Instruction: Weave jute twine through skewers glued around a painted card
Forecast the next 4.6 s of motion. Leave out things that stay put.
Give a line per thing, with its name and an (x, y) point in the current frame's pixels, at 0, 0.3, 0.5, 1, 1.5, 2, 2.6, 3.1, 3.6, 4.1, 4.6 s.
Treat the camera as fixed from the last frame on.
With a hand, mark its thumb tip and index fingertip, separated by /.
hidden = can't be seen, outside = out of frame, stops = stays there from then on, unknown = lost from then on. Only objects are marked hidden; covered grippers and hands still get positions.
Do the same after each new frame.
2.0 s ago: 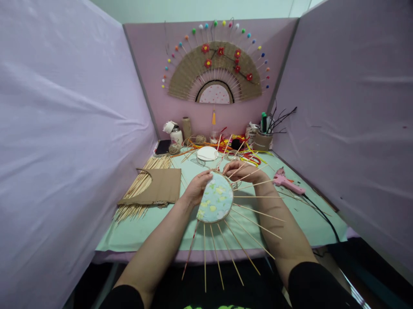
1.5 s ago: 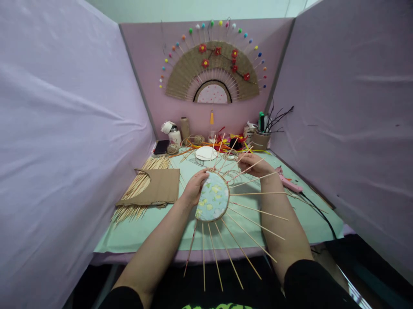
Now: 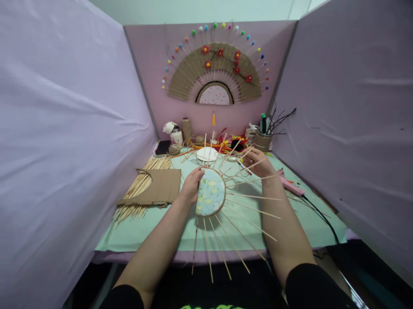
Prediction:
painted semicircular card with skewers: (211, 192) (204, 184) (204, 185) (203, 184) (206, 185) (206, 187) (203, 187) (206, 191) (206, 189) (203, 183) (204, 184)
jute twine strand: (234, 163) (225, 175) (221, 175) (217, 171) (219, 171) (222, 170) (229, 168) (237, 164) (233, 162) (222, 171) (220, 179)
left hand: (207, 171)/(208, 168) (192, 164)/(193, 158) (194, 165)/(195, 159) (193, 166)/(194, 164) (203, 169)/(199, 167) (203, 172)/(199, 166) (200, 169)/(198, 165) (207, 176)/(205, 169) (206, 174)/(203, 168) (199, 168)/(193, 163) (201, 169)/(196, 166)
right hand: (244, 152)/(246, 155) (226, 182)/(227, 185) (218, 182)/(212, 177) (209, 174)/(206, 165) (210, 170)/(209, 167) (216, 168)/(218, 168) (236, 161)/(237, 163) (249, 148)/(247, 148) (249, 147)/(252, 151) (219, 167)/(221, 167) (211, 175)/(208, 173)

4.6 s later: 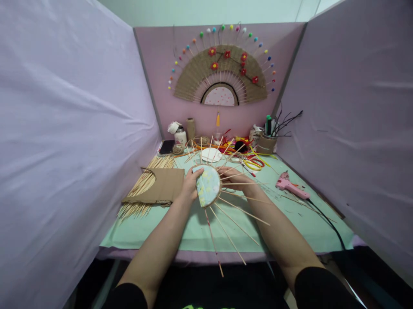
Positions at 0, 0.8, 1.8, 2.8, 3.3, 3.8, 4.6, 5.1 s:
painted semicircular card with skewers: (208, 185) (208, 184) (205, 183) (194, 175) (199, 177) (199, 174) (203, 175) (198, 173)
jute twine strand: (225, 179) (226, 175) (233, 167) (227, 174) (221, 185) (217, 181) stops
left hand: (206, 169)/(200, 166) (206, 174)/(208, 170) (202, 171)/(204, 167) (188, 164)/(192, 159) (193, 165)/(197, 161) (194, 164)/(196, 161) (201, 170)/(202, 164) (196, 168)/(200, 161)
right hand: (215, 176)/(212, 173) (222, 168)/(222, 171) (243, 152)/(242, 156) (228, 173)/(230, 175) (220, 179)/(211, 169) (208, 173)/(205, 163) (214, 167)/(211, 164) (214, 168)/(212, 167)

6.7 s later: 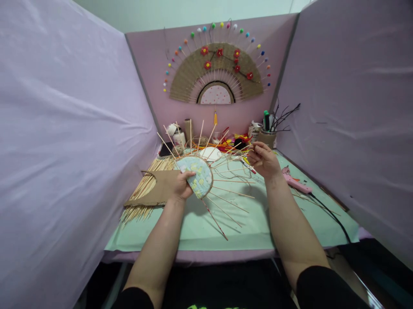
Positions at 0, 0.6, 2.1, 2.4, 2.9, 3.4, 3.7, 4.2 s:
painted semicircular card with skewers: (197, 175) (188, 171) (198, 169) (198, 171) (196, 169) (194, 170) stops
jute twine strand: (237, 166) (219, 176) (217, 178) (218, 179) (220, 179) (218, 179) (219, 177) (234, 167)
left hand: (196, 173)/(198, 161) (185, 169)/(185, 157) (198, 167)/(201, 163) (200, 171)/(200, 164) (198, 170)/(197, 161) (196, 171)/(200, 160) (193, 171)/(197, 159) (195, 171)/(195, 158)
right hand: (255, 148)/(255, 144) (221, 190)/(223, 191) (211, 169)/(210, 163) (212, 170)/(210, 164) (215, 167)/(214, 165) (213, 174)/(213, 174) (214, 176)/(213, 177) (246, 151)/(246, 151)

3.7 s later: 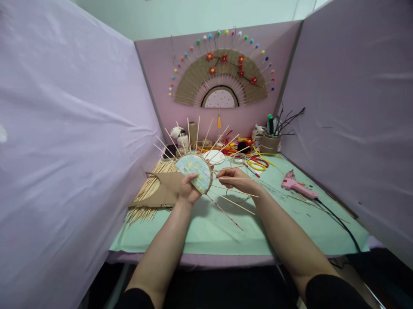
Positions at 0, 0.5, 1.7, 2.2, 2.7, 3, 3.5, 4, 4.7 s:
painted semicircular card with skewers: (196, 172) (197, 170) (195, 169) (196, 170) (189, 168) (185, 167) (186, 167) (191, 168) (194, 168)
jute twine strand: (223, 180) (238, 170) (221, 182) (221, 183) (234, 174) (233, 172) (219, 180) (218, 182) (223, 182)
left hand: (198, 174)/(202, 161) (199, 174)/(199, 161) (194, 166)/(207, 162) (195, 166)/(205, 162) (189, 165)/(195, 159) (185, 165)/(187, 158) (185, 164)/(193, 158) (186, 164)/(196, 159) (203, 168)/(208, 164)
right hand: (219, 179)/(218, 179) (251, 155)/(251, 154) (219, 202)/(216, 206) (220, 202)/(218, 206) (240, 168)/(240, 170) (247, 161)/(248, 162) (211, 204)/(212, 207) (214, 184)/(210, 181) (215, 180)/(217, 181)

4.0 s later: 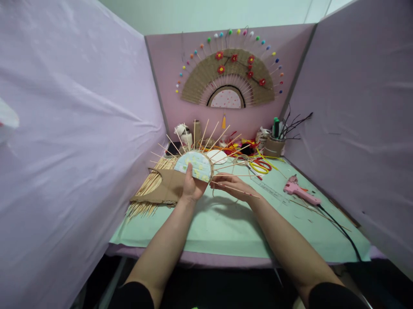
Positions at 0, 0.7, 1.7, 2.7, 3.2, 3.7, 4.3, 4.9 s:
painted semicircular card with skewers: (195, 166) (198, 166) (186, 163) (193, 164) (203, 169) (193, 164) (199, 166) (214, 176)
jute twine strand: (221, 182) (226, 182) (238, 174) (225, 178) (232, 175) (233, 173) (238, 173) (240, 174)
left hand: (190, 162)/(200, 157) (207, 167)/(212, 163) (197, 162)/(195, 157) (197, 162)/(203, 159) (212, 170)/(216, 167) (203, 165)/(204, 164) (208, 169)/(211, 168) (222, 183)/(230, 182)
right hand: (218, 183)/(213, 180) (219, 179)/(220, 180) (254, 163)/(254, 163) (221, 192)/(222, 196) (234, 164)/(232, 167) (239, 167)/(241, 169) (250, 162)/(252, 163) (243, 161)/(245, 164)

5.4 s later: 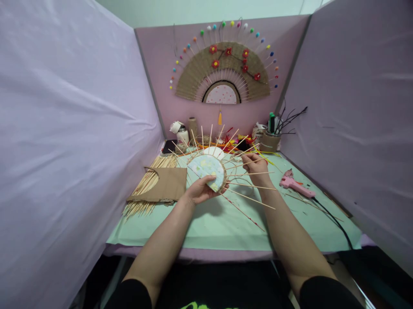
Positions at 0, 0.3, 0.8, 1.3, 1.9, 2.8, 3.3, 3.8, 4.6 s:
painted semicircular card with skewers: (208, 172) (199, 166) (198, 166) (207, 172) (215, 177) (204, 169) (207, 171) (211, 174) (215, 178)
left hand: (216, 178)/(223, 175) (208, 171)/(212, 167) (208, 171)/(210, 165) (212, 177)/(219, 177) (218, 186)/(230, 180) (207, 176)/(215, 167) (208, 178)/(219, 170) (209, 183)/(224, 175) (213, 189)/(225, 173)
right hand: (242, 155)/(243, 158) (245, 155)/(246, 157) (258, 153)/(259, 153) (241, 159)/(242, 159) (242, 156)/(243, 159) (258, 153)/(259, 153) (252, 154)/(255, 154) (237, 162)/(239, 164) (237, 159)/(238, 162)

